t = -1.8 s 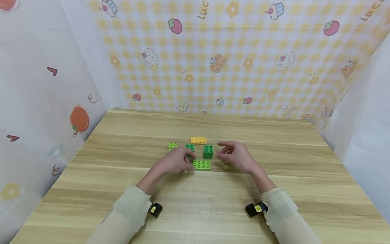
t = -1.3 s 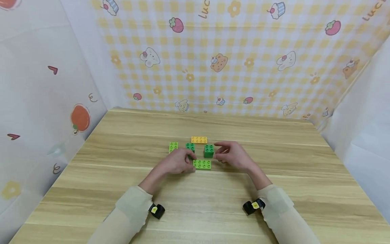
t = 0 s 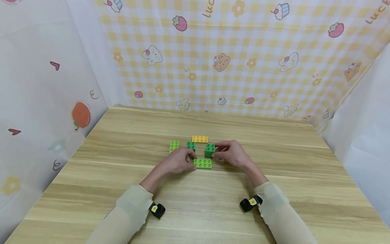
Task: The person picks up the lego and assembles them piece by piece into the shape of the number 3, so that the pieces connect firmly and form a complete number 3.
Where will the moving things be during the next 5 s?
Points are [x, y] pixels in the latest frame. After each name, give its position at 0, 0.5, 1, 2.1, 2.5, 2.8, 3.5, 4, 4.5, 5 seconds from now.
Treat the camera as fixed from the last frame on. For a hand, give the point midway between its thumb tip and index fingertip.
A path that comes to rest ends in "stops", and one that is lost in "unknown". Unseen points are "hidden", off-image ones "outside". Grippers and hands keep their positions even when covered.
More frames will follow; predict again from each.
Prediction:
dark green square lego brick: [210, 150] [213, 152] [211, 156] [209, 159] stops
right hand: [211, 150] [214, 153] [213, 157] [211, 160] stops

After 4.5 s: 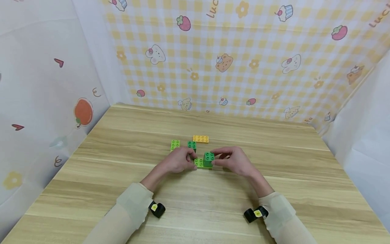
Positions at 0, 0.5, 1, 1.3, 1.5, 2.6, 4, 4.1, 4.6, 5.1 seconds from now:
lime green flat lego plate: [175, 145] [175, 145] [175, 145] [175, 145] [175, 145] [176, 147] [179, 139] [180, 136] [185, 131] [191, 136]
left hand: [194, 165] [194, 165] [194, 165] [195, 166] [194, 164] [172, 154] [171, 142] [172, 140] [178, 135] [183, 139]

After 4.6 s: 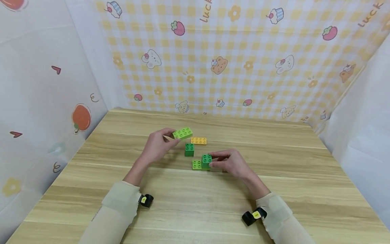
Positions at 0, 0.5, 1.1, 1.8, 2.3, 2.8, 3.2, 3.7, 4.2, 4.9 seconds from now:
lime green flat lego plate: [182, 134] [188, 138] [192, 143] [195, 148] [197, 150] [199, 152] [201, 154] [202, 155] stops
left hand: [175, 137] [180, 141] [184, 147] [187, 151] [189, 153] [191, 155] [193, 157] [194, 158] stops

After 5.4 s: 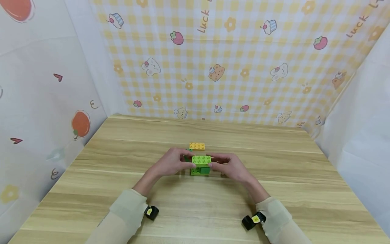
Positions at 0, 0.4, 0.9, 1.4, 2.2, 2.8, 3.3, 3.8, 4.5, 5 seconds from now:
left hand: [194, 163] [194, 163] [194, 163] [194, 163] [188, 158] [183, 153] stops

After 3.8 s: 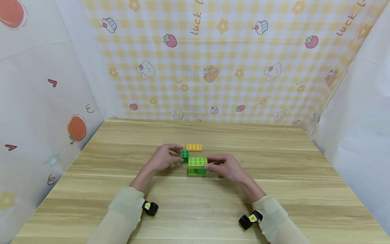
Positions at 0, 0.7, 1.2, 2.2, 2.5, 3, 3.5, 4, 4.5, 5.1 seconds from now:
dark green square lego brick: [185, 156] [185, 157] [185, 156] [187, 152] [188, 151] [189, 149] [191, 148] [193, 148] [194, 148] [196, 149]
left hand: [180, 155] [181, 156] [181, 156] [184, 153] [184, 152] [185, 149] [187, 148] [189, 148] [190, 148] [192, 149]

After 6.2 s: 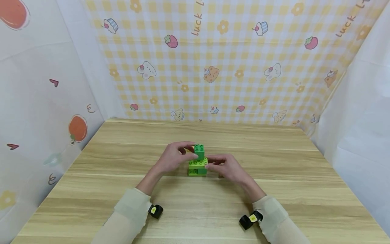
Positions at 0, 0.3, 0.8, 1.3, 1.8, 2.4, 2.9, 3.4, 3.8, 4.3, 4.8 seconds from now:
left hand: [195, 152] [196, 153] [198, 154] [199, 156] [199, 157] [199, 159] [199, 160] [199, 160] [198, 160] [186, 149] [185, 147]
right hand: [202, 163] [203, 161] [205, 153] [204, 153] stops

